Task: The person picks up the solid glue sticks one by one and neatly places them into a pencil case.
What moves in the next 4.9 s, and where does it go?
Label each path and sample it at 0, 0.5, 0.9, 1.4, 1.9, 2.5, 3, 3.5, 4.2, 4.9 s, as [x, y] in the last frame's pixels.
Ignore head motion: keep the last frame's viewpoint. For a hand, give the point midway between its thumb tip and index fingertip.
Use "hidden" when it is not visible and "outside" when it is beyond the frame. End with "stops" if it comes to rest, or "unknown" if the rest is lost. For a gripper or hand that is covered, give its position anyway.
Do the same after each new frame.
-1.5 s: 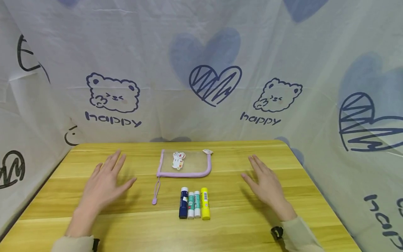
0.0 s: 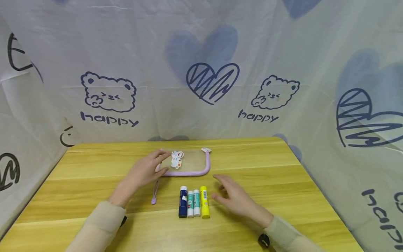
yellow glue stick: [205, 202] [205, 202] [205, 202] [206, 202] [205, 202] [205, 202] [205, 202] [206, 202] [211, 190] [212, 174]
left hand: [171, 159] [183, 165] [190, 169] [196, 169] [196, 170] [194, 173] [195, 172] [194, 171] [194, 168] [196, 158]
right hand: [211, 181] [204, 187] [201, 190] [201, 191] [201, 191] [201, 191] [202, 191] [203, 191] [209, 180] [213, 166]

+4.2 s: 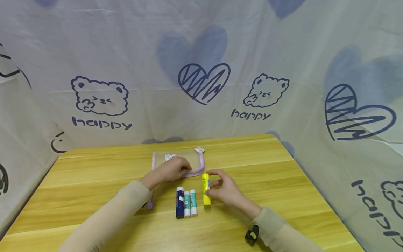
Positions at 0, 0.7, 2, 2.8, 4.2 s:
clear pencil case with purple trim: [179, 163] [180, 168] [185, 172] [185, 170] [184, 169]
yellow glue stick: [207, 189] [207, 173] [200, 165] [197, 163] [190, 161]
left hand: [189, 168] [191, 158] [192, 154] [184, 152] [183, 152]
right hand: [205, 180] [208, 166] [201, 159] stops

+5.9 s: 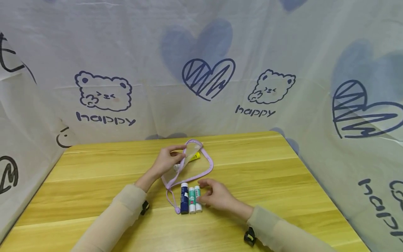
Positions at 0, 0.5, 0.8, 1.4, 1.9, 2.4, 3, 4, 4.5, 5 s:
white and green glue stick: [198, 199] [198, 199] [197, 199] [199, 198] [201, 193] [202, 178] [202, 166] [196, 163] stops
right hand: [196, 188] [195, 189] [194, 190] [196, 189] [199, 184] [202, 170] [203, 160] [198, 157] stops

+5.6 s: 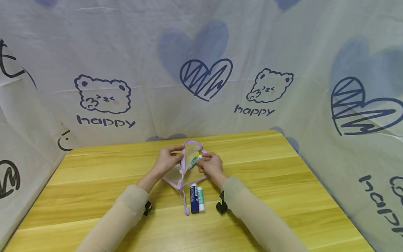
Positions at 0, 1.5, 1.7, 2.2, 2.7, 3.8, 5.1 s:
white and green glue stick: [201, 200] [201, 200] [201, 200] [216, 198] [215, 197] [216, 193] [208, 170]
right hand: [198, 157] [212, 177] [214, 184] [213, 188] [211, 189] [213, 185] [208, 165]

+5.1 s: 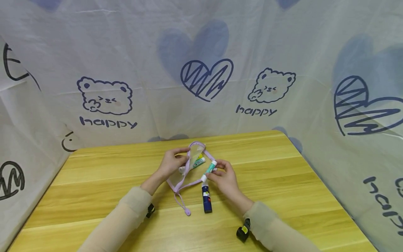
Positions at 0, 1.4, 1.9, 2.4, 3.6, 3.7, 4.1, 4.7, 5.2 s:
white and green glue stick: [209, 171] [201, 166] stops
right hand: [209, 165] [203, 161] [201, 159] [199, 160] [205, 157] [206, 157] [206, 165] [205, 181] [204, 187]

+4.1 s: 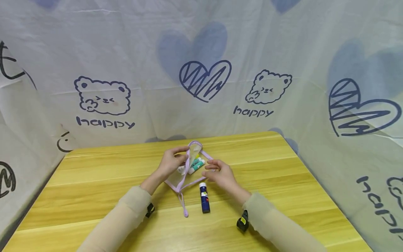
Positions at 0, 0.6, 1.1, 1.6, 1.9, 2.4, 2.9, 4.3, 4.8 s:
dark blue glue stick: [205, 198] [205, 198] [204, 198] [204, 198] [205, 198] [206, 197] [207, 194] [208, 168] [205, 167]
right hand: [204, 165] [203, 181] [202, 187] [200, 188] [201, 189] [202, 188] [205, 185] [209, 161] [205, 161]

